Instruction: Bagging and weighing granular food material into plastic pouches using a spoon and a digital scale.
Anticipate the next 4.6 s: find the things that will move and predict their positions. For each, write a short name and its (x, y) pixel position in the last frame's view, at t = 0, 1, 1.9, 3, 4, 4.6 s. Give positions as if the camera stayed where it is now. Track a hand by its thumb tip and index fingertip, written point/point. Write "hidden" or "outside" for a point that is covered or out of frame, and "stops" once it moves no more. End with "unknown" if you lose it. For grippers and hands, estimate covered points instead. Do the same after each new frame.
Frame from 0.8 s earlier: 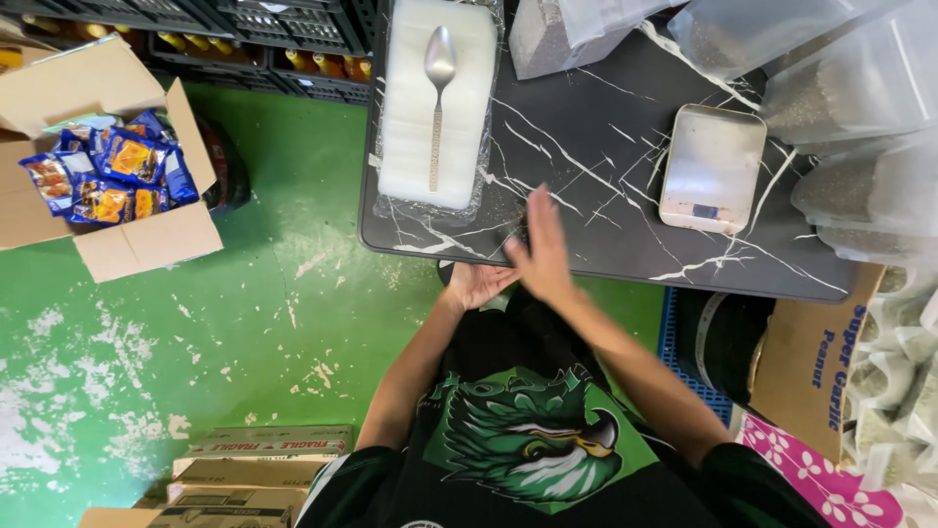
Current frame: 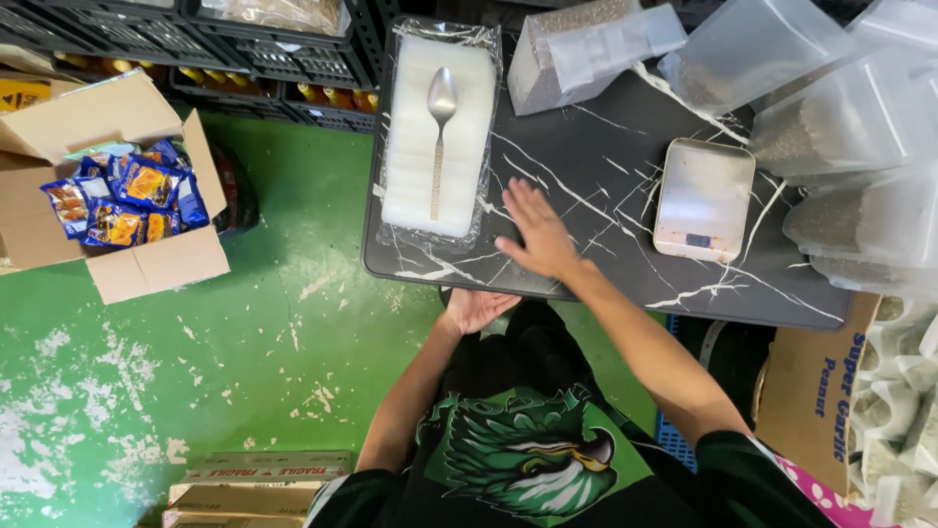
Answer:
left hand: (476, 265)/(511, 274) (477, 265)/(504, 270) (477, 265)/(504, 271) (469, 265)/(500, 268) (465, 272)/(501, 270) (422, 306)/(418, 289)
right hand: (495, 245)/(500, 194) (468, 318)/(471, 263) (494, 332)/(524, 279) (506, 290)/(523, 232) (488, 240)/(495, 187) (532, 182)/(488, 178)

